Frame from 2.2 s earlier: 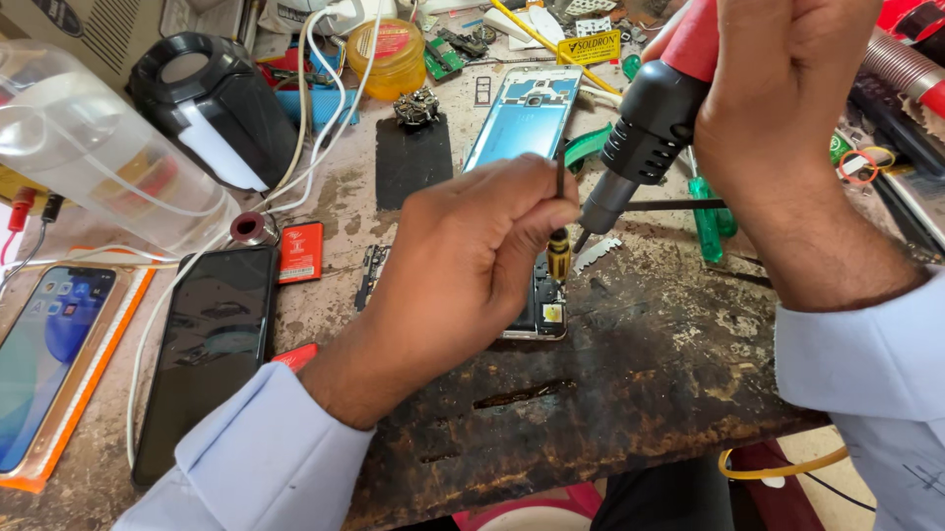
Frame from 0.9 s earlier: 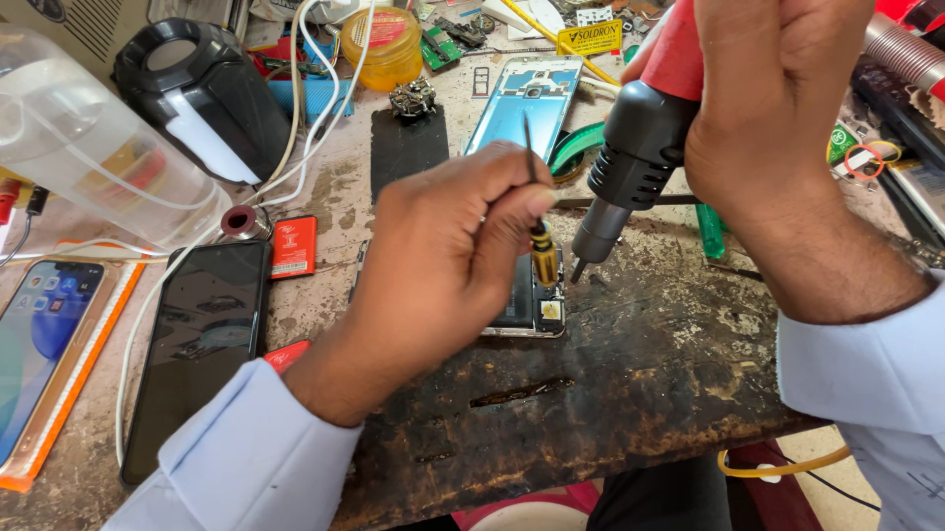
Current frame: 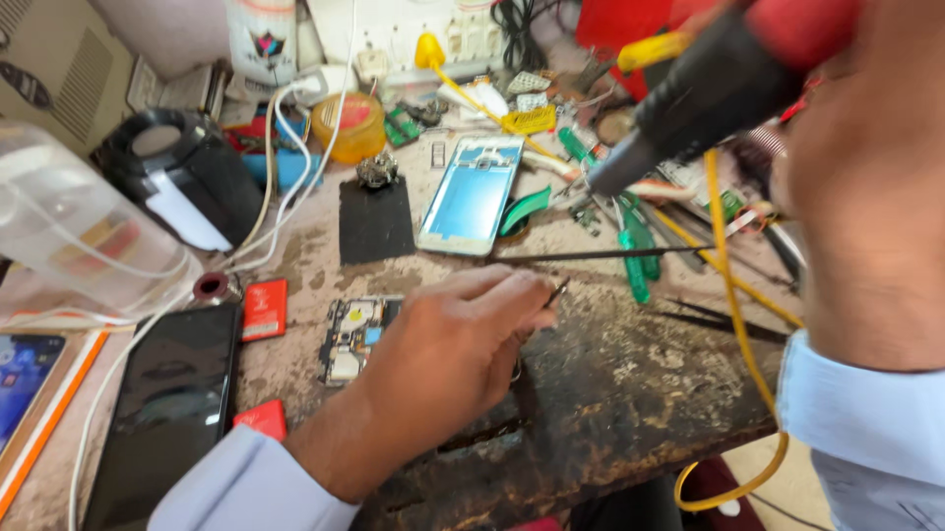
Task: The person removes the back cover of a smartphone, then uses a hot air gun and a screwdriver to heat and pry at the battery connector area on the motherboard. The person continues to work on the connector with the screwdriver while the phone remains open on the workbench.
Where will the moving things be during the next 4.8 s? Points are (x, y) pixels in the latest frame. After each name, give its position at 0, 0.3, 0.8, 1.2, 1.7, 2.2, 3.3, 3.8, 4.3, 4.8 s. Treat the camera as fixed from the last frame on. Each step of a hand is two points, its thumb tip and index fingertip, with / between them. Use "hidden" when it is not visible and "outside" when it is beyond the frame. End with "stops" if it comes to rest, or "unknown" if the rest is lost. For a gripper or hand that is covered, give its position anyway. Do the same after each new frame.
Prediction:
red and black hot air gun: (753, 52) outside (720, 16) (702, 93) stops
yellow and black screwdriver: (546, 302) (530, 338) (537, 326) (538, 325) (542, 327) (532, 334) (551, 320) (575, 307) (564, 316) (570, 313)
left hand: (520, 322)/(540, 293) (534, 322)/(541, 303) (536, 317)/(524, 311) (540, 309)/(526, 304) (552, 309)/(538, 302) (551, 324)/(546, 293) (508, 410)/(482, 289) stops
right hand: (887, 16)/(836, 58) outside (746, 38)/(756, 38) (737, 119)/(679, 138) (806, 150)/(822, 98) (554, 289)/(552, 276) (534, 334)/(545, 311) (551, 311)/(569, 291) (545, 328)/(560, 306) (549, 317)/(568, 296)

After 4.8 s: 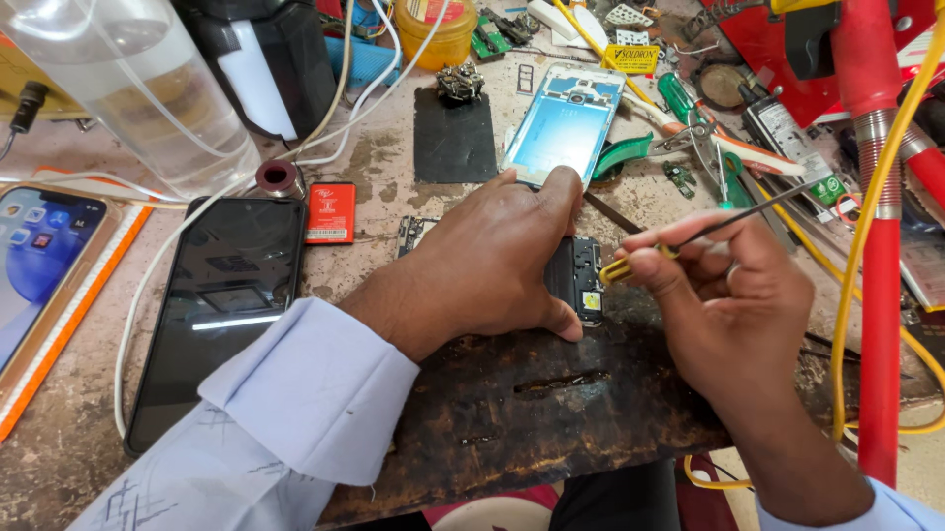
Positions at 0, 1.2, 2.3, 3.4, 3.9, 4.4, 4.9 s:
yellow and black screwdriver: (664, 249) (644, 233) (680, 214) (645, 222) (636, 230) (653, 226) (679, 232)
right hand: (639, 250)/(667, 230) (617, 245)/(643, 225) (638, 226)/(667, 215) (622, 231)/(648, 230) (605, 240)/(613, 213) (627, 236)/(628, 211) (637, 231)/(644, 222)

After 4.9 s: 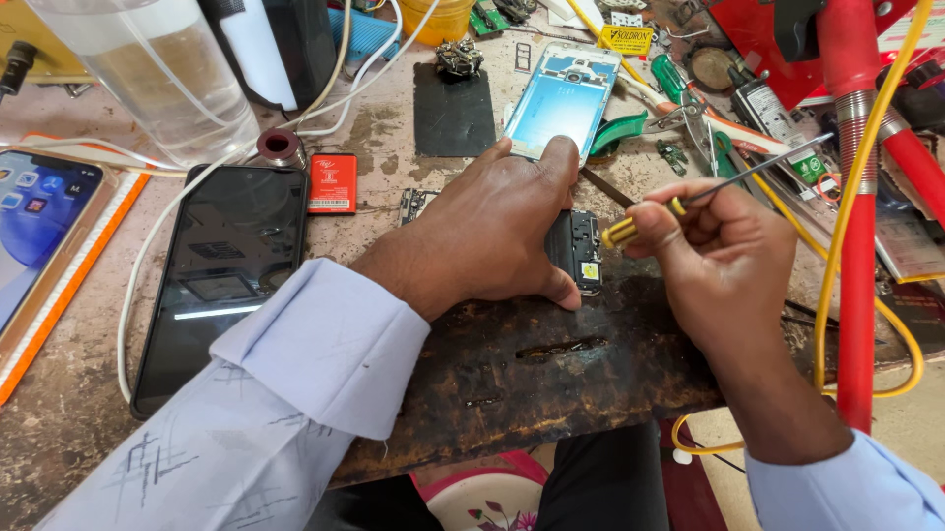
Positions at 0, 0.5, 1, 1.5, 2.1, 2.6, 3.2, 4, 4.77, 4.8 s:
yellow and black screwdriver: (675, 207) (640, 208) (639, 205) (635, 220) (642, 227) (660, 209) (667, 233) (673, 220) (630, 227) (629, 224)
right hand: (635, 205)/(642, 197) (605, 220)/(618, 204) (610, 217)/(608, 182) (601, 237)/(613, 215) (609, 240)/(620, 225) (619, 215)/(629, 204) (620, 244)/(634, 233) (635, 227)/(648, 214) (605, 247)/(598, 206) (605, 246)/(598, 203)

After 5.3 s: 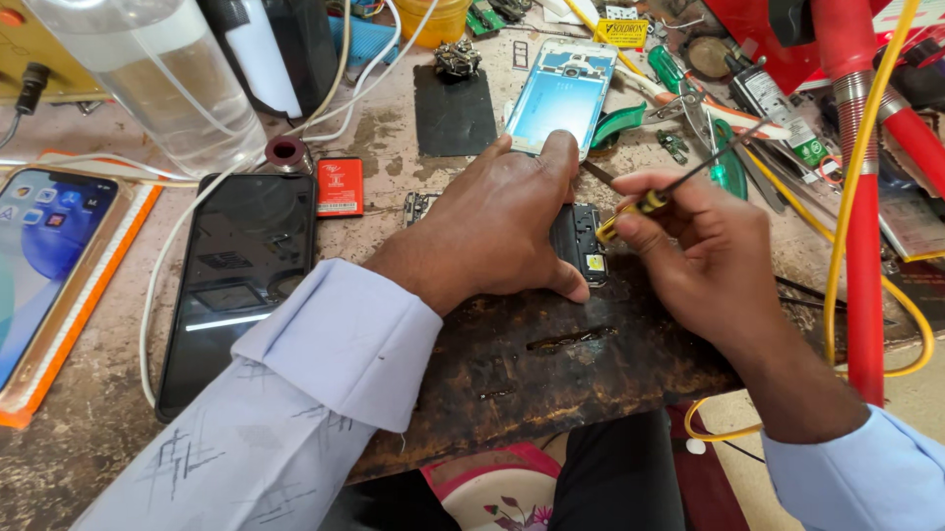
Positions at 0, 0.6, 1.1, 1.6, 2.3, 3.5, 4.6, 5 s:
yellow and black screwdriver: (653, 199) (647, 210) (636, 190) (631, 203) (656, 203) (663, 213) (644, 207) (650, 202)
right hand: (623, 220)/(624, 178) (605, 226)/(611, 203) (600, 214)/(617, 200) (596, 227)/(612, 206) (638, 220)/(631, 195) (630, 220)/(643, 214) (612, 221)/(622, 208) (618, 220)/(629, 209)

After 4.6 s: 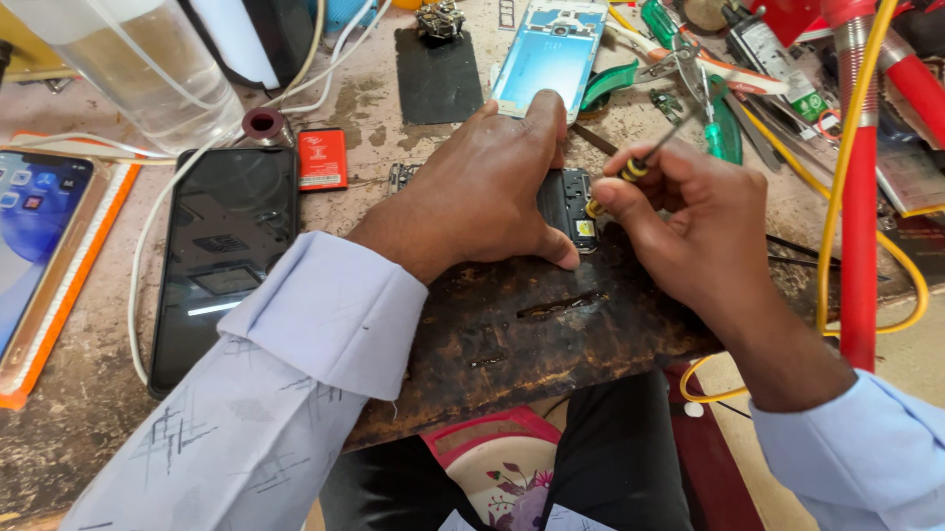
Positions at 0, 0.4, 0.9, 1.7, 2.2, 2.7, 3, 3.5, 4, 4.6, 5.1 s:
yellow and black screwdriver: (635, 168) (642, 162) (638, 175) (643, 172) (664, 169) (625, 185) (652, 166) (611, 164) (649, 154) (649, 168) (637, 177)
right hand: (602, 183)/(613, 170) (608, 182)/(620, 170) (598, 186)/(612, 169) (611, 189)/(618, 180) (625, 180)/(627, 174) (598, 202)/(606, 180) (619, 178)/(617, 165) (578, 190)/(597, 176) (618, 173)/(623, 167) (616, 188)/(614, 172) (603, 200)/(603, 183)

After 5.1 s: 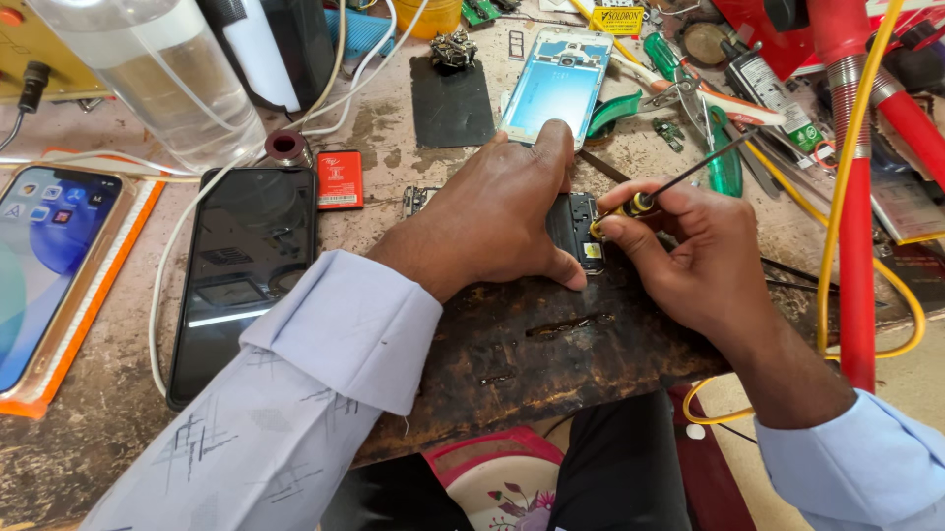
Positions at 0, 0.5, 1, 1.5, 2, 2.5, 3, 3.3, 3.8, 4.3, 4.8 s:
yellow and black screwdriver: (642, 202) (647, 203) (654, 193) (633, 204) (634, 195) (629, 195) (640, 183) (636, 190) (639, 198) (656, 182) (638, 204)
right hand: (610, 224)/(609, 208) (609, 223)/(614, 209) (617, 211)/(621, 206) (600, 219)/(612, 199) (604, 208)/(616, 196) (599, 217)/(609, 203) (608, 201)/(615, 190) (601, 213)/(605, 199) (598, 217)/(604, 207) (609, 200)/(615, 194) (603, 225)/(609, 212)

